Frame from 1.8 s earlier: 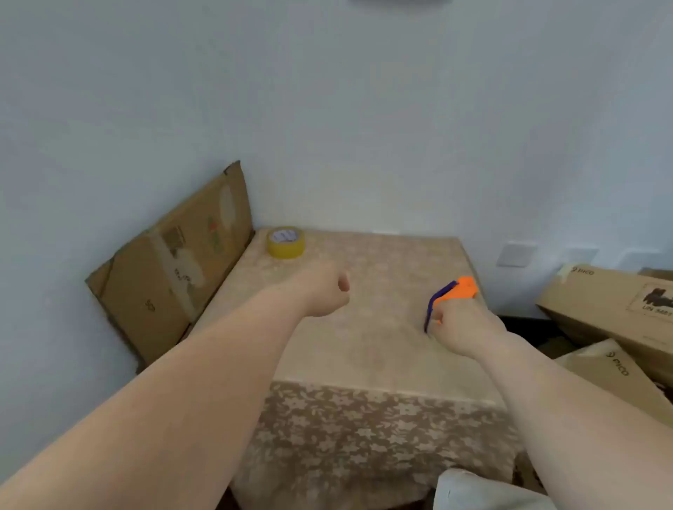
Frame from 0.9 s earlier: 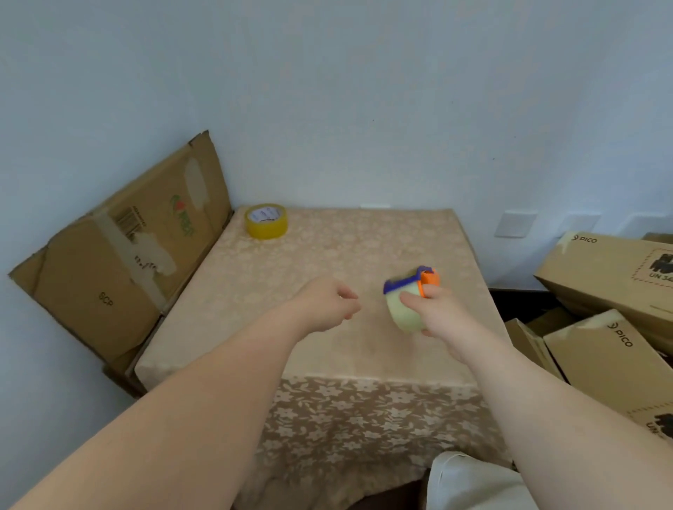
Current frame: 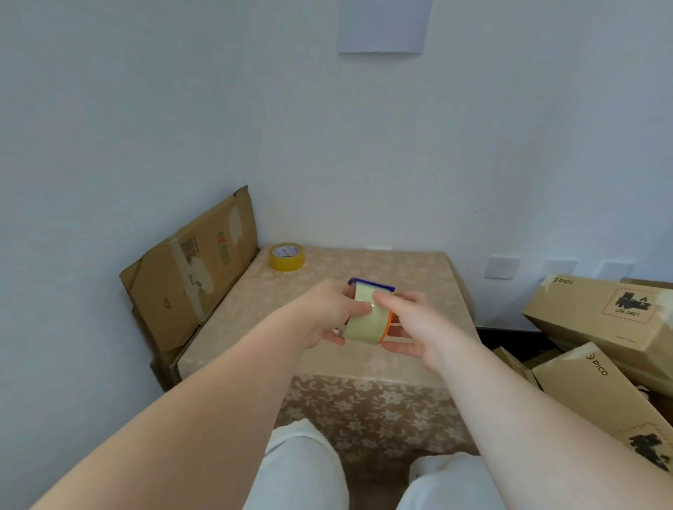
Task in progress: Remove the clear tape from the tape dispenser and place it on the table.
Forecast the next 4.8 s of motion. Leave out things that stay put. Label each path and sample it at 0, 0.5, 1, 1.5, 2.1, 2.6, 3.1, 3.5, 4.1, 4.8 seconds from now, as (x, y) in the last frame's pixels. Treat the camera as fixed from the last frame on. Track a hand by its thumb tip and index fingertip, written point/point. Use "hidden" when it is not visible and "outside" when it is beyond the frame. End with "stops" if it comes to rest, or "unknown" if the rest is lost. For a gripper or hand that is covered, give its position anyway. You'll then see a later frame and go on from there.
orange and blue tape dispenser: (379, 290) (384, 291) (370, 286) (356, 288) (349, 284) (354, 281) (358, 280) (358, 278) (383, 274) (379, 294)
clear pale tape roll: (368, 315) (374, 328) (360, 320) (350, 314) (342, 305) (346, 300) (347, 298) (345, 298) (322, 285) (344, 293)
left hand: (369, 305)/(372, 304) (367, 339)/(375, 327) (355, 329)/(361, 317) (344, 327)/(349, 314) (338, 303)/(338, 299) (339, 311)/(340, 306) (344, 305)/(342, 304) (343, 296)/(345, 294) (318, 288)/(319, 282) (335, 308)/(339, 296)
right hand: (372, 293)/(384, 292) (409, 267)/(408, 277) (381, 302)/(373, 311) (362, 308)/(355, 307) (354, 305)/(347, 301) (359, 298)/(353, 296) (359, 297)/(358, 297) (358, 295)/(356, 296) (393, 290)/(391, 297) (350, 291)/(350, 297)

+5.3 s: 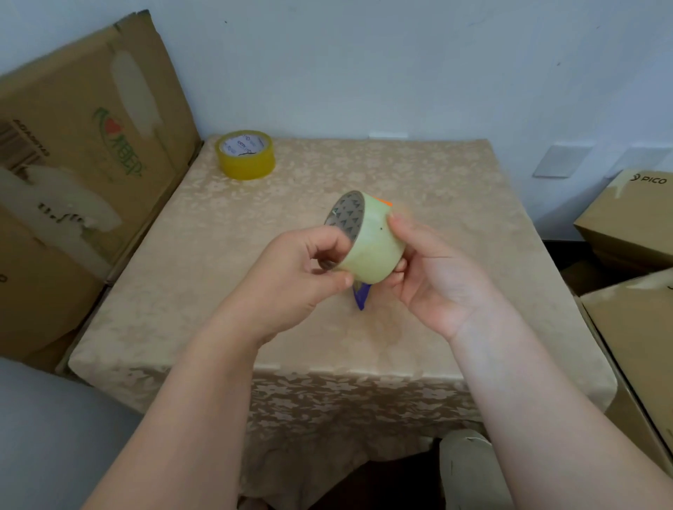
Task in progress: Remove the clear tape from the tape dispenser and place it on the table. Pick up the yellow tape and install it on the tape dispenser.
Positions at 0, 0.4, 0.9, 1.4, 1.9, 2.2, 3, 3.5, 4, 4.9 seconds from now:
clear pale tape roll: (364, 237) (361, 237) (361, 229) (348, 208) (398, 169) (426, 140) (473, 146) (470, 152) stops
yellow tape roll: (245, 155) (245, 155) (245, 155) (245, 155) (245, 155) (245, 155) (245, 155) (245, 155) (249, 162) (324, 177)
left hand: (356, 282)/(354, 273) (365, 267)/(359, 260) (358, 242)/(367, 233) (361, 215)/(360, 203) (396, 174)/(411, 154) (390, 145)/(409, 131) (381, 150)/(396, 143) (272, 155)/(277, 148) (245, 170)/(246, 162) (298, 129)/(311, 132)
right hand: (385, 216)/(376, 215) (381, 210)/(362, 215) (373, 209)/(366, 229) (364, 198)/(357, 212) (427, 151)/(399, 158) (443, 116)/(436, 122) (448, 168)/(452, 152) (312, 181)/(319, 185) (300, 193)/(309, 198) (349, 148)/(356, 149)

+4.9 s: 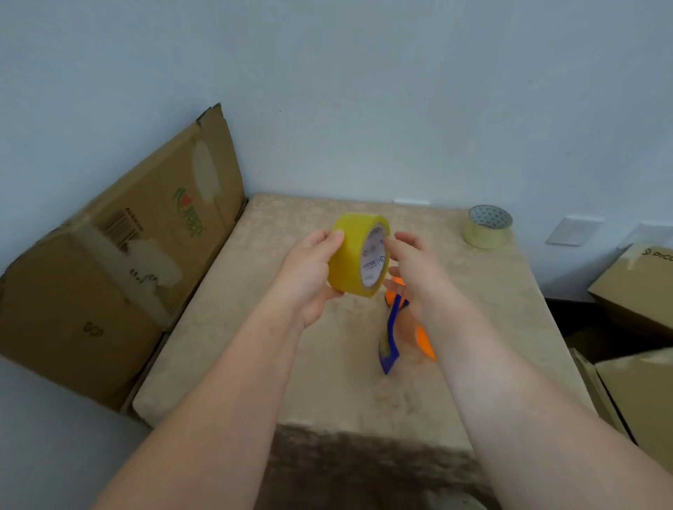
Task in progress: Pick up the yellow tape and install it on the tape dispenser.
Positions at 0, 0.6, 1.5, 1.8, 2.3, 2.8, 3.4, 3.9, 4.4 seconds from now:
orange and blue tape dispenser: (402, 326) (407, 307) (397, 306) (387, 308) (401, 297) (387, 285) (372, 285) (406, 278) (404, 271)
yellow tape roll: (359, 254) (334, 308) (321, 314) (329, 317) (357, 319) (355, 315) (306, 302) (378, 320) (385, 322)
left hand: (345, 229)/(356, 231) (301, 285)/(322, 295) (289, 303)/(308, 309) (313, 314)/(333, 319) (371, 339)/(351, 282) (379, 366)/(356, 290) (312, 294)/(291, 270) (396, 365)/(382, 303) (377, 341)/(372, 337)
right hand: (383, 238)/(387, 234) (423, 327)/(416, 315) (372, 306)/(372, 297) (364, 307)/(352, 293) (362, 311)/(362, 291) (365, 299)/(350, 293) (390, 299)/(372, 290) (421, 291)/(361, 299) (412, 292)/(381, 296)

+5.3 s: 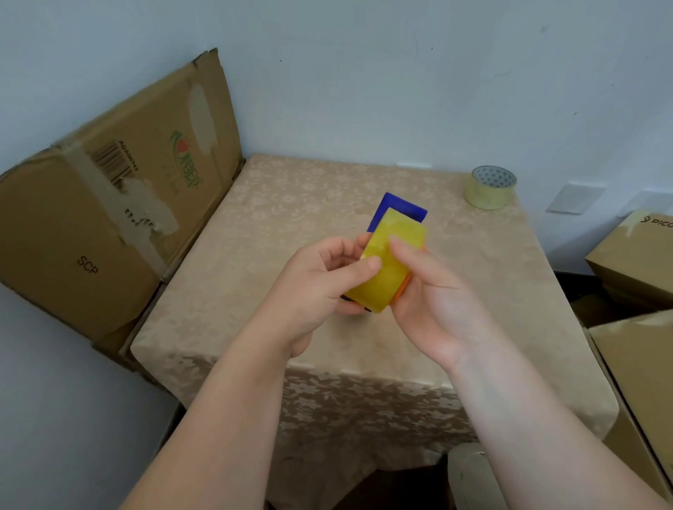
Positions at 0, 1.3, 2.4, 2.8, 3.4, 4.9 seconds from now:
orange and blue tape dispenser: (400, 210) (399, 195) (408, 226) (426, 210) (392, 175) (360, 296)
yellow tape roll: (385, 260) (380, 247) (368, 253) (321, 227) (378, 243) (361, 249)
left hand: (385, 264)/(386, 257) (369, 246)/(371, 246) (393, 276)/(373, 251) (328, 243)/(318, 231) (350, 226)/(385, 233) (336, 268)/(368, 243)
right hand: (387, 236)/(364, 234) (379, 251)/(359, 229) (395, 274)/(359, 241) (439, 231)/(423, 214) (420, 268)/(400, 217) (369, 353)/(361, 299)

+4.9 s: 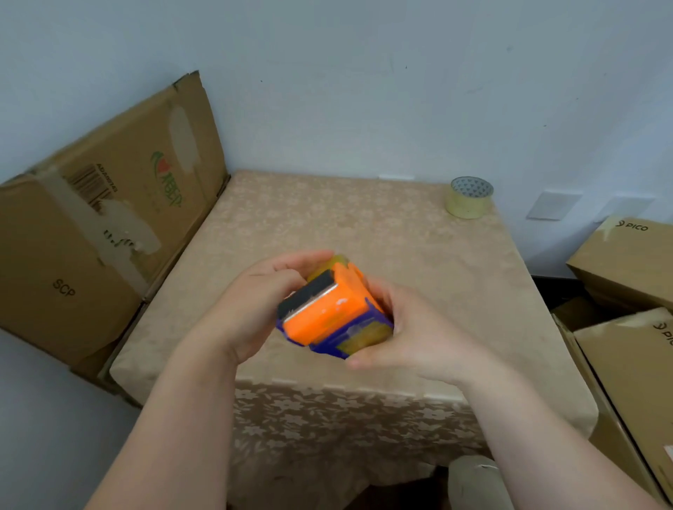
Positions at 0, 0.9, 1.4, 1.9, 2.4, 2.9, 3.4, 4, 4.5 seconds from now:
orange and blue tape dispenser: (336, 310) (379, 312) (373, 316) (369, 320) (370, 318) (347, 336) (358, 340) (355, 336) (363, 323)
yellow tape roll: (336, 263) (369, 261) (361, 263) (355, 269) (359, 263) (346, 275) (366, 273) (361, 269) (328, 278)
left hand: (312, 283)/(343, 257) (351, 284)/(354, 253) (330, 292)/(351, 231) (323, 287)/(340, 237) (340, 276)/(350, 218) (356, 275)/(365, 243) (373, 301)/(348, 227) (367, 298)/(343, 226) (314, 261)/(336, 251)
right hand: (345, 367)/(338, 313) (392, 305)/(375, 294) (377, 295)/(365, 289) (370, 301)/(360, 295) (375, 297)/(364, 285) (373, 282)/(348, 265) (379, 270)/(343, 262) (370, 285)/(337, 257) (388, 318)/(347, 280)

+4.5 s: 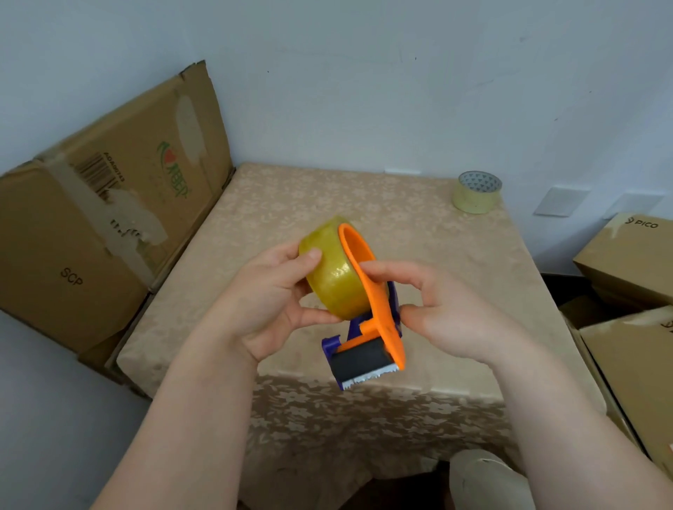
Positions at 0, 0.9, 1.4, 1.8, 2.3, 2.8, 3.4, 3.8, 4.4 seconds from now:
orange and blue tape dispenser: (372, 315) (358, 320) (351, 336) (366, 291) (363, 289) (347, 309) (383, 257) (377, 264) (348, 283)
yellow tape roll: (336, 269) (352, 281) (340, 294) (401, 304) (367, 329) (380, 321) (415, 221) (414, 214) (371, 305)
left hand: (323, 252)/(345, 243) (328, 261)/(358, 243) (321, 262)/(328, 261) (304, 239)/(318, 250) (314, 247)/(329, 240) (284, 246)/(283, 251) (295, 243)/(281, 228) (264, 239)/(255, 230) (266, 228)/(263, 232)
right hand: (396, 310)/(357, 271) (370, 364)/(385, 321) (367, 377)/(371, 334) (385, 345)/(384, 305) (389, 317)/(354, 314) (362, 351)/(353, 327) (379, 286)/(411, 278) (382, 279)/(407, 272) (370, 279)/(372, 290)

